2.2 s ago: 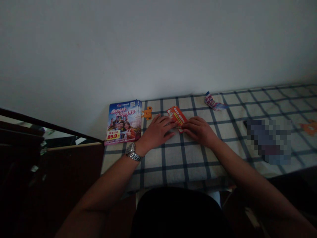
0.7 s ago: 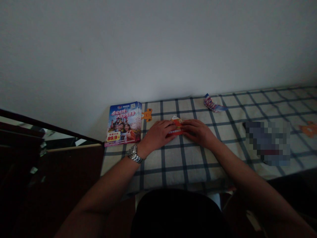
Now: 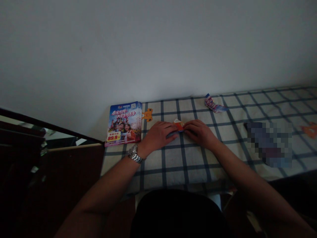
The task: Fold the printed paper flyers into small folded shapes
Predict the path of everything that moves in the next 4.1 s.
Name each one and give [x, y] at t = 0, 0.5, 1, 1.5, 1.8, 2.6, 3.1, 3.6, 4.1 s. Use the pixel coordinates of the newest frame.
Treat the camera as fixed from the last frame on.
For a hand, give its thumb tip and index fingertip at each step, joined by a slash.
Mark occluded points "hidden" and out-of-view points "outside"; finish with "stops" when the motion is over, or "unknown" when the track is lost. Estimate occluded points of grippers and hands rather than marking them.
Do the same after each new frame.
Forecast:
folded colorful paper flyer: [179, 127] [179, 129] [180, 128] [180, 128] [179, 127] [181, 132] stops
left hand: [178, 136]/[179, 130] [177, 131]/[178, 126] [177, 133]/[180, 130] [178, 135]/[181, 129] [178, 135]/[179, 128] [181, 142]/[183, 134] [180, 142]/[183, 134] stops
right hand: [185, 132]/[182, 131] [184, 129]/[181, 125] [184, 129]/[181, 126] [186, 128]/[183, 123] [185, 130]/[181, 125] [185, 132]/[181, 129] [184, 133]/[179, 127] stops

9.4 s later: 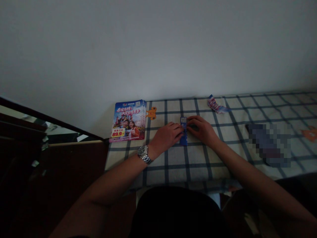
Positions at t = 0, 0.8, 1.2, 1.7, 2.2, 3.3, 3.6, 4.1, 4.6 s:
right hand: [188, 127]/[186, 127] [187, 126]/[187, 126] [187, 126]/[187, 126] [188, 117]/[187, 118] [188, 120]/[188, 120] [187, 125]/[186, 124] [187, 125]/[187, 124] [187, 129]/[186, 128] [188, 139]/[186, 129]

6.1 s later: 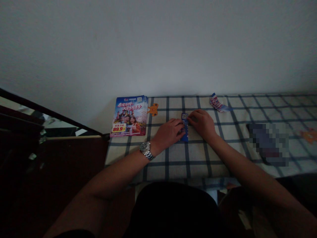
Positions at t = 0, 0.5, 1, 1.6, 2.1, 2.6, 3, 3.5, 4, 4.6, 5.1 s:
folded colorful paper flyer: [185, 127] [184, 127] [184, 127] [185, 127] [184, 128] [184, 127] [184, 127] [184, 127] [184, 128] [180, 121] [180, 125]
left hand: [185, 133]/[185, 128] [185, 133]/[185, 128] [185, 133]/[185, 128] [185, 133]/[185, 128] [185, 131]/[185, 128] [185, 131]/[185, 128] [185, 131]/[185, 128] [185, 132]/[185, 128] [185, 131]/[185, 128] [179, 128]/[180, 120] [179, 129]/[183, 122]
right hand: [189, 118]/[189, 119] [189, 112]/[189, 113] [189, 122]/[189, 122] [189, 125]/[187, 124] [188, 136]/[187, 126] [188, 140]/[186, 126] [190, 134]/[186, 124] [189, 125]/[187, 120] [188, 121]/[186, 115] [190, 120]/[187, 117] [184, 127]/[181, 122]

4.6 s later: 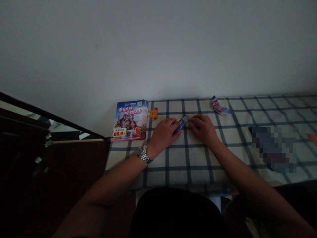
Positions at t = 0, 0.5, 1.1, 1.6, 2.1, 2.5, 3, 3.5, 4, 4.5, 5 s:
left hand: [180, 132]/[181, 124] [180, 133]/[184, 125] [180, 131]/[182, 126] [180, 131]/[182, 126] [180, 132]/[181, 128] [181, 132]/[181, 129] [177, 127]/[178, 125] [176, 125]/[177, 124] [178, 127]/[179, 126] [178, 130]/[182, 128] [177, 130]/[180, 130]
right hand: [191, 124]/[188, 121] [185, 131]/[182, 126] [185, 129]/[183, 127] [185, 127]/[184, 127] [185, 131]/[184, 128] [186, 129]/[184, 128] [186, 131]/[181, 126] [184, 132]/[180, 129] [184, 131]/[179, 127] [185, 132]/[180, 130] [184, 133]/[179, 132]

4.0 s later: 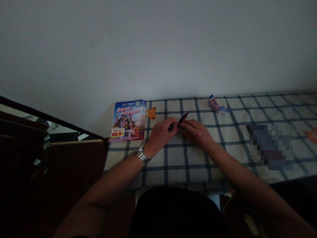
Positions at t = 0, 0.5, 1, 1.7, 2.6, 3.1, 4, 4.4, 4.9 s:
folded colorful paper flyer: [179, 123] [181, 123] [181, 124] [179, 127] [179, 126] [179, 126] [179, 130] stops
right hand: [182, 131]/[177, 126] [183, 131]/[178, 129] [183, 133]/[178, 131] [184, 133]/[179, 131] [184, 131]/[180, 129] [183, 132]/[180, 130] [186, 130]/[183, 124] [187, 130]/[181, 125] [188, 128]/[183, 123]

